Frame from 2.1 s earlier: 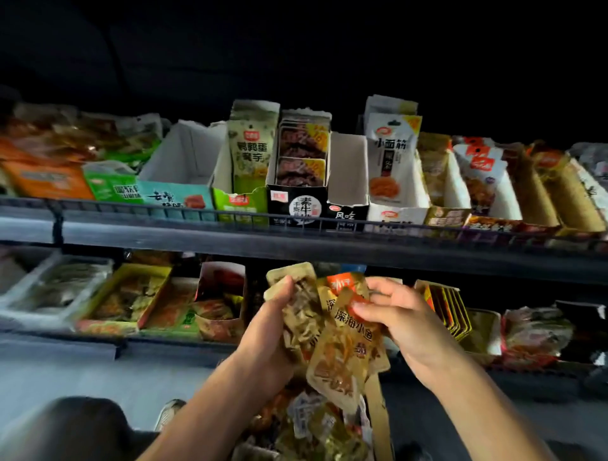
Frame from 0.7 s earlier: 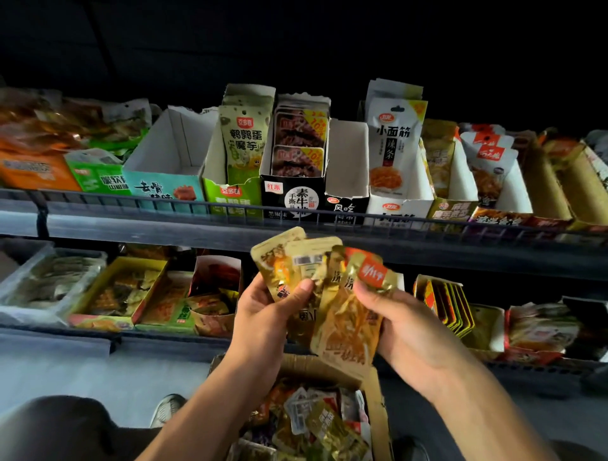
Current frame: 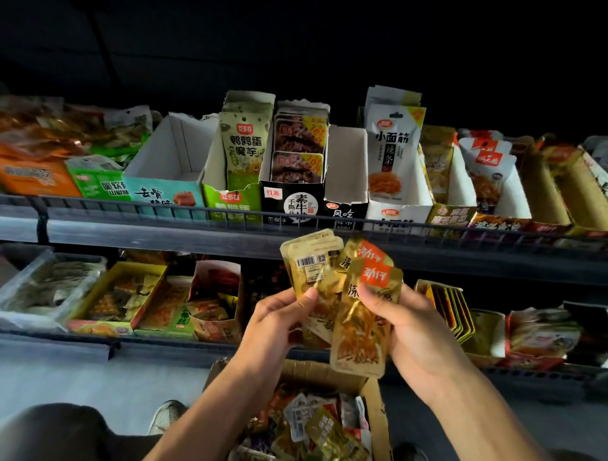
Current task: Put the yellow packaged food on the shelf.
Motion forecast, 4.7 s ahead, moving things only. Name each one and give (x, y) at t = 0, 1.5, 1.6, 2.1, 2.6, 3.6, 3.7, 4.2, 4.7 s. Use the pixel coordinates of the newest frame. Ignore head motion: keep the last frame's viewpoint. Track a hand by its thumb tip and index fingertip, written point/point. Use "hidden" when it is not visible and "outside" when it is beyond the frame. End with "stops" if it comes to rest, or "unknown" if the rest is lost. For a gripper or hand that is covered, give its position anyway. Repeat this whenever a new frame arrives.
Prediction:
bunch of gold fish snack packets: (344, 302) (341, 311) (372, 293) (357, 308) (346, 315) (334, 283) (343, 284) (504, 216) outside
left hand: (316, 294)/(335, 298) (319, 301)/(313, 254) (289, 293)/(296, 254) (334, 290)/(361, 295) (321, 287)/(318, 261) (347, 299)/(349, 275) (351, 300)/(351, 268) (496, 222)/(524, 188) (563, 232)/(596, 199)
right hand: (362, 292)/(353, 283) (365, 293)/(358, 277) (393, 275)/(398, 258) (354, 293)/(354, 278) (345, 297)/(348, 274) (329, 318)/(340, 272) (335, 313)/(345, 269) (478, 238)/(498, 188) outside

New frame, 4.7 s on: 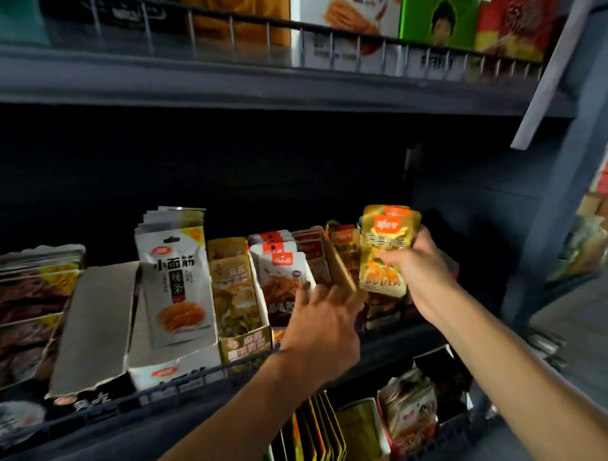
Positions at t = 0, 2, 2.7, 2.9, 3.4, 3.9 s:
bunch of gold fish snack packets: (387, 249) (355, 261) (355, 253) (358, 256) (357, 264) (358, 266)
left hand: (352, 326)/(366, 284) (360, 326)/(375, 294) (359, 327)/(373, 291) (359, 328)/(376, 288) (361, 326)/(382, 283) (363, 329)/(384, 287)
right hand: (370, 254)/(392, 224) (367, 289)/(346, 264) (358, 264)/(333, 225) (369, 269)/(343, 215) (364, 278)/(346, 231) (365, 283)/(354, 230)

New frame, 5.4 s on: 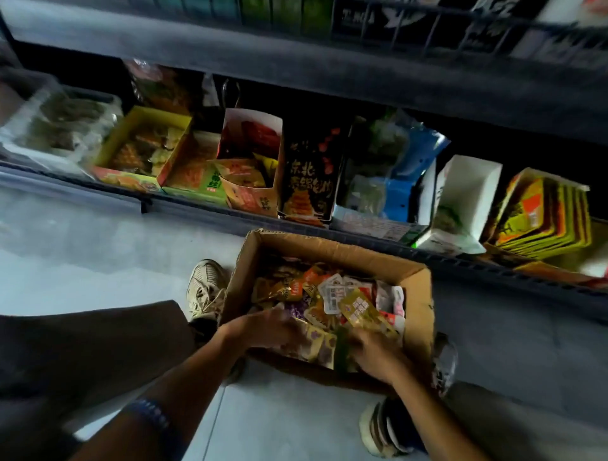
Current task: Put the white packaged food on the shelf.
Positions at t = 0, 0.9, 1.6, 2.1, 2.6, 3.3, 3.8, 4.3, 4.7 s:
pair of yellow konjac snack packets: hidden hidden hidden hidden hidden (298, 285) (386, 329) (472, 152) (593, 87)
white spicy gluten packet: hidden hidden hidden hidden hidden hidden (332, 325) (452, 165) (522, 80)
yellow konjac snack packet: hidden hidden (343, 273) (270, 304) (261, 309) (247, 258) (329, 271) hidden hidden
white and pink pork trotter packet: hidden hidden (310, 274) (249, 286) hidden hidden hidden hidden hidden
left hand: (288, 336)/(287, 316) (298, 273)/(296, 270) (325, 261)/(332, 272) (279, 289)/(275, 291) (269, 304)/(271, 303) (251, 245)/(231, 194) (371, 242)/(379, 271) (467, 178)/(452, 166) (541, 70)/(507, 98)
right hand: (348, 352)/(340, 341) (345, 346)/(341, 342) (334, 269)/(336, 256) (348, 299)/(360, 273) (285, 296)/(281, 273) (316, 284)/(311, 272) (422, 307)/(402, 284) (461, 135)/(481, 119) (528, 113)/(526, 87)

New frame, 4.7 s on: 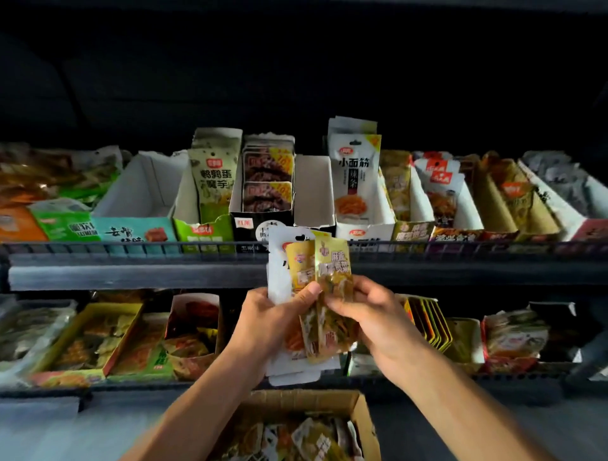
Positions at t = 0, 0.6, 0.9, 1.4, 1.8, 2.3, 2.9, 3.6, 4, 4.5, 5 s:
pair of yellow konjac snack packets: (323, 297) (399, 222) (433, 157) (391, 184) (391, 184) (391, 184) (391, 184) (391, 184) hidden hidden hidden
white spicy gluten packet: (293, 302) (331, 253) (316, 239) (309, 235) (324, 235) (358, 177) stops
yellow konjac snack packet: hidden hidden hidden hidden hidden (279, 237) (318, 230) (328, 229) (334, 229) (426, 212) (430, 213)
gold fish snack packet: hidden hidden hidden hidden hidden (304, 228) (350, 219) (303, 229) (395, 202) (532, 204) (525, 205)
white and pink pork trotter packet: hidden hidden hidden hidden hidden (281, 242) (272, 228) (281, 241) (364, 263) (458, 239) (401, 213)
left hand: (314, 285)/(317, 289) (338, 240)/(346, 242) (319, 223)/(325, 224) (314, 221)/(322, 225) (320, 225)/(327, 229) (273, 228)/(289, 202) (294, 224)/(283, 207) (289, 228)/(313, 233) (334, 208)/(361, 223) (433, 192)/(445, 207) (414, 215)/(432, 210)
right hand: (319, 300)/(326, 281) (395, 236)/(395, 224) (425, 173)/(432, 153) (404, 181)/(422, 161) (335, 219)/(334, 207) (370, 170)/(381, 157) (321, 221)/(325, 212) (296, 235)/(314, 211) (398, 197)/(404, 196) (547, 200)/(551, 195) (447, 198)/(443, 192)

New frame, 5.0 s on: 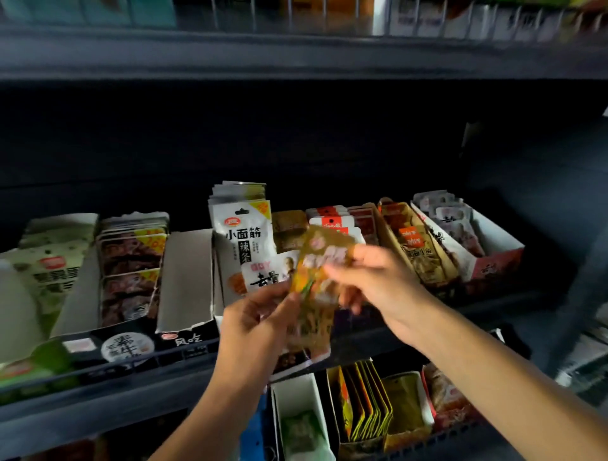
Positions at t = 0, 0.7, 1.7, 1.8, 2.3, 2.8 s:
yellow konjac snack packet: (318, 287) (301, 268) stops
white and pink pork trotter packet: (277, 299) (227, 300) (512, 208) (487, 211) (469, 235) hidden
left hand: (293, 298)/(308, 293) (221, 301)/(214, 275) (368, 319)/(370, 284) (364, 323)/(371, 290) (359, 327)/(368, 281) outside/(187, 427)
right hand: (327, 270)/(325, 263) (257, 237)/(266, 232) (524, 198)/(519, 197) (499, 199)/(498, 201) (471, 242)/(490, 219) outside

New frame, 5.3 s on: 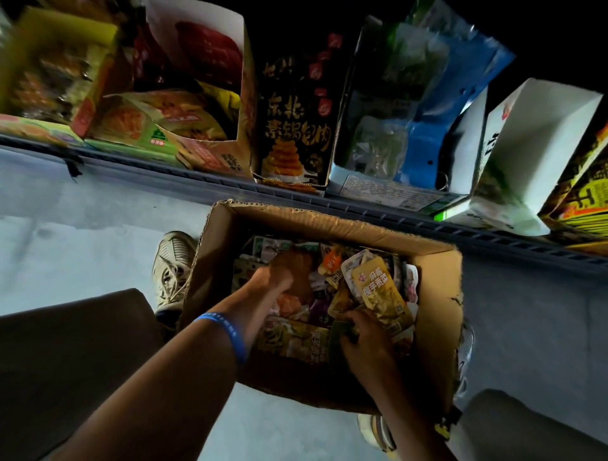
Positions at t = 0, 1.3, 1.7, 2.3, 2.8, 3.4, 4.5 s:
bunch of white spicy gluten packets: (290, 302) hidden (306, 283) (351, 273) (479, 334) outside hidden
white seaweed snack packets: hidden hidden hidden (382, 403) outside hidden hidden
right hand: (340, 332)/(338, 314) (349, 340)/(349, 318) (352, 337)/(351, 318) (378, 248)/(381, 213) unknown

